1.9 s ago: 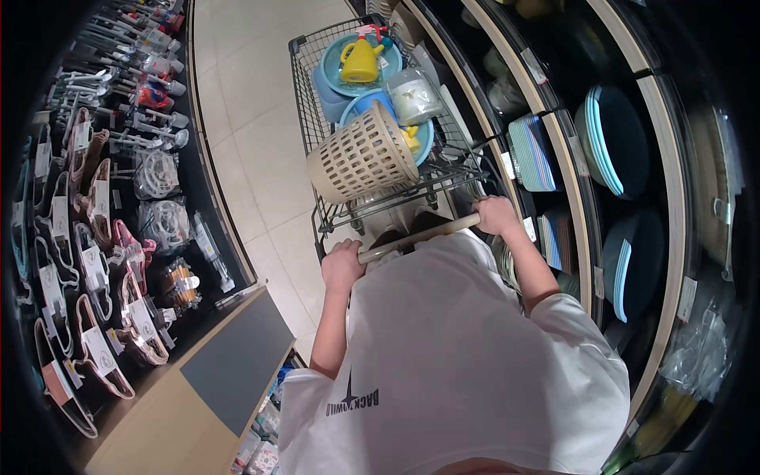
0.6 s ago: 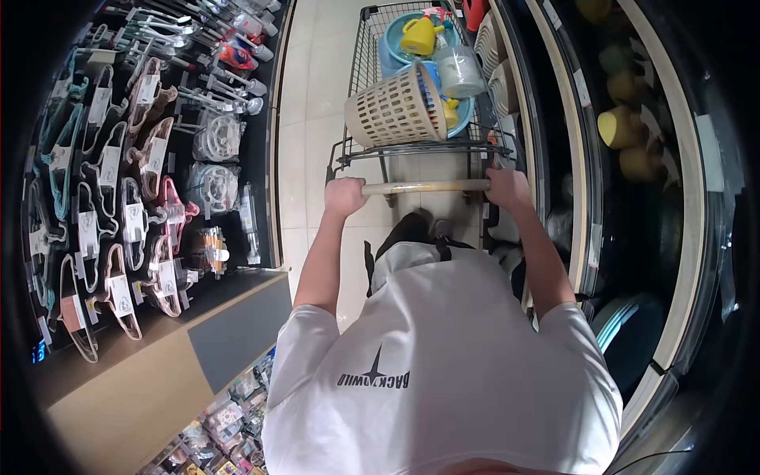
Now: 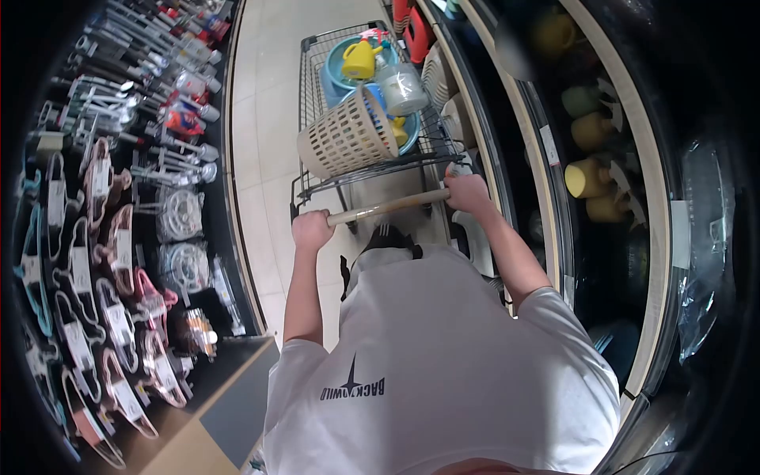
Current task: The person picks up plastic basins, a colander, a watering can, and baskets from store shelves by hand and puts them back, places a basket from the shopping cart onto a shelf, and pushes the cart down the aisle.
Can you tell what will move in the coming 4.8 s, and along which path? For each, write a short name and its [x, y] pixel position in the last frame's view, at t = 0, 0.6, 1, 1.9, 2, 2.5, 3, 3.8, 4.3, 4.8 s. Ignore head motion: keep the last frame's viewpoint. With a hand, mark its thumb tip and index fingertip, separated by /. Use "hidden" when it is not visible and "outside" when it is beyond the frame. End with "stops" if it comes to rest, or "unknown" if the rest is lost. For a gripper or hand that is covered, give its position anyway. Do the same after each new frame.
wire shopping cart: [370, 119] [364, 75] [369, 52] [362, 36] [362, 35] [359, 36] [357, 33] [334, 12] stops
yellow watering can with pink and red sprayer: [553, 33] [553, 33] [553, 33] [556, 37] [555, 35] [555, 35] [551, 35] [382, 33] [352, 46] [350, 45]
left hand: [331, 222]/[326, 221] [325, 166]/[320, 166] [321, 135]/[317, 135] [305, 106]/[300, 107] [306, 104]/[301, 104] [306, 106]/[301, 106] [305, 107]/[300, 107] [309, 11]/[304, 2] [291, 13]/[288, 5] [280, 6]/[283, 6]
right hand: [454, 199]/[453, 189] [444, 143]/[442, 137] [438, 114]/[438, 107] [558, 15]/[576, 19] [557, 12]/[576, 17] [552, 9]/[577, 18] [539, 16]/[551, 18] outside outside/[345, 2] outside/[344, 2]

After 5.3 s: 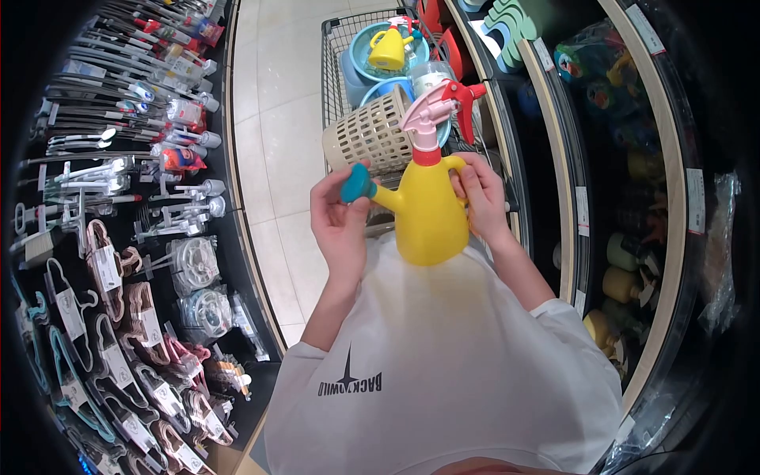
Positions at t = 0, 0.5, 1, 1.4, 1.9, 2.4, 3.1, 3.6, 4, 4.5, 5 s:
yellow watering can with pink and red sprayer: [429, 199] [429, 202] [443, 198] [446, 197] [448, 198] [449, 197] [448, 196] [449, 196] [448, 194] [448, 190] [455, 190]
left hand: [362, 195]/[345, 168] [362, 189]/[355, 166] [372, 171]/[376, 150] [377, 167]/[381, 147] [380, 169]/[383, 148] [383, 170]/[385, 149] [383, 170]/[384, 149] [384, 170]/[383, 149] [387, 172]/[381, 146] [404, 178]/[395, 156] [424, 184]/[426, 176]
right hand: [462, 167]/[445, 162] [514, 146]/[453, 133] [501, 136]/[448, 127] [503, 134]/[445, 129] [491, 140]/[455, 123] [491, 139]/[457, 122] [493, 138]/[437, 144] [494, 136]/[438, 141] [492, 134]/[434, 145] [495, 131]/[452, 122] [506, 133]/[463, 123]

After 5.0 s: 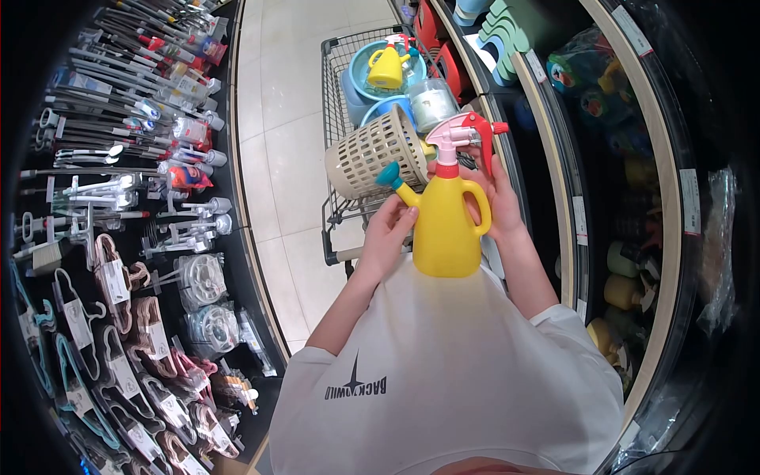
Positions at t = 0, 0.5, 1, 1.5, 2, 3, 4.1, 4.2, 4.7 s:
wire shopping cart: [397, 131] [397, 131] [397, 131] [397, 131] [397, 131] [397, 131] [397, 130] [393, 127] [382, 97]
yellow watering can with pink and red sprayer: [446, 214] [452, 213] [465, 212] [470, 198] [574, 176] [622, 173] [630, 177] stops
left hand: [414, 209]/[417, 200] [419, 205]/[422, 196] [434, 203]/[436, 191] [444, 187]/[447, 181] [478, 192]/[486, 193] [466, 193]/[476, 199] [364, 224]/[362, 224] [362, 220]/[359, 224] [340, 169]/[335, 177]
right hand: [498, 151]/[453, 143] [500, 151]/[444, 154] [512, 152]/[470, 144] [517, 173]/[501, 171] [606, 189]/[596, 186] [631, 190]/[642, 193] [463, 229]/[464, 217] [459, 226]/[460, 216] [442, 173]/[445, 165]

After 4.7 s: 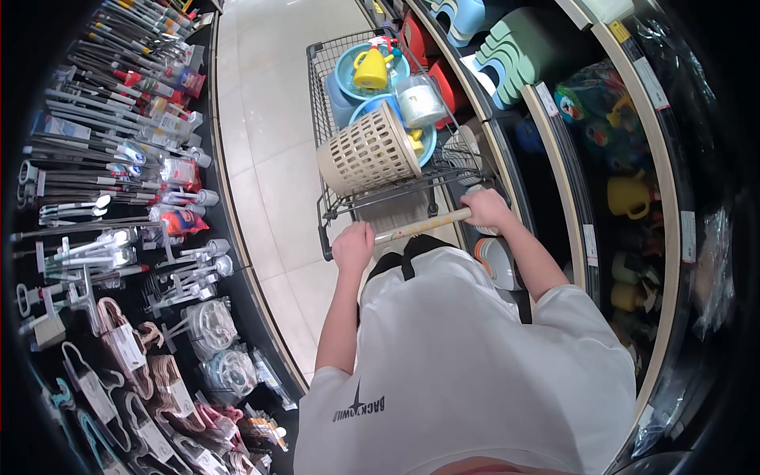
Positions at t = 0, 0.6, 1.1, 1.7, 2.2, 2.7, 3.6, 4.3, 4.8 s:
wire shopping cart: [389, 133] [367, 72] [349, 40] [336, 7] outside outside outside outside outside
beige perforated plastic basket: [368, 152] [368, 152] [368, 152] [368, 152] [368, 152] [368, 152] [368, 152] outside outside
left hand: [368, 225]/[363, 233] [343, 139]/[340, 148] [317, 87]/[316, 94] [307, 32]/[305, 37] [301, 4]/[299, 9] outside outside outside outside
right hand: [468, 218]/[469, 208] [444, 128]/[445, 119] [413, 78]/[415, 71] [389, 29]/[391, 27] outside outside outside outside outside

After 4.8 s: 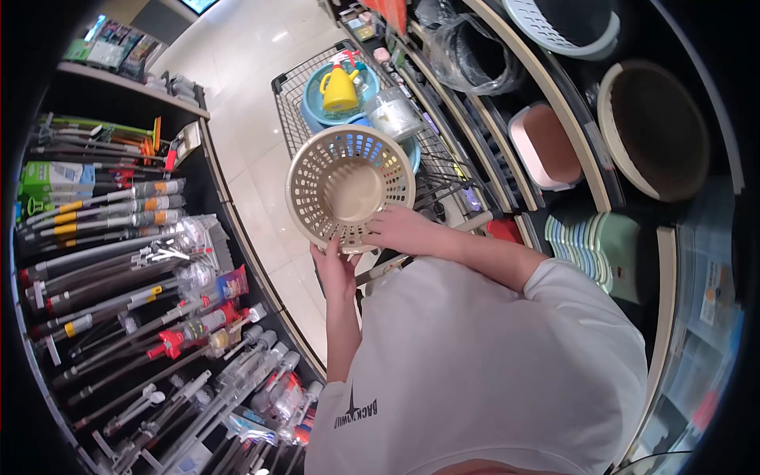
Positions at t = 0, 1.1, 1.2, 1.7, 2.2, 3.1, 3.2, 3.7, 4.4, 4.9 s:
beige perforated plastic basket: [351, 190] [582, 156] [583, 151] [614, 157] [635, 148] [648, 144] [648, 145] [648, 140] stops
left hand: [338, 238]/[323, 230] [418, 213]/[425, 207] [412, 218]/[418, 216] [408, 228]/[411, 229] stops
right hand: [382, 240]/[371, 238] [545, 243]/[553, 231] [547, 247]/[558, 234] [578, 223]/[585, 217] [609, 196]/[612, 189] [643, 195]/[632, 201] [644, 198]/[633, 203] [638, 180]/[630, 184] [643, 187]/[634, 189] [656, 184]/[654, 179]

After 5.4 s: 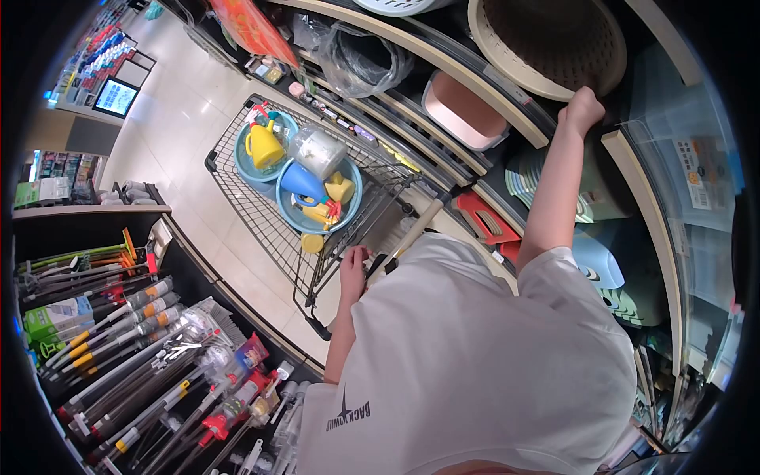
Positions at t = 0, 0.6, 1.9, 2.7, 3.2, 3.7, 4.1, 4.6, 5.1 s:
wire shopping cart: [312, 204] [312, 204] [302, 211] [265, 196] [229, 165] [208, 148] [199, 141] [202, 131] [211, 127]
left hand: [359, 249]/[366, 248] [359, 249]/[365, 247] [334, 295]/[335, 295] [292, 269]/[295, 270] [246, 247]/[250, 248] [213, 228]/[216, 229] [222, 189]/[226, 193] [248, 166]/[246, 168] [253, 159]/[255, 167]
right hand: [581, 82]/[578, 80] [481, 153]/[487, 157] [429, 194]/[433, 183] [380, 160]/[385, 150] [328, 139]/[333, 131] [286, 124]/[294, 114] [279, 113]/[287, 105] [395, 13]/[403, 25] outside/[427, 16]

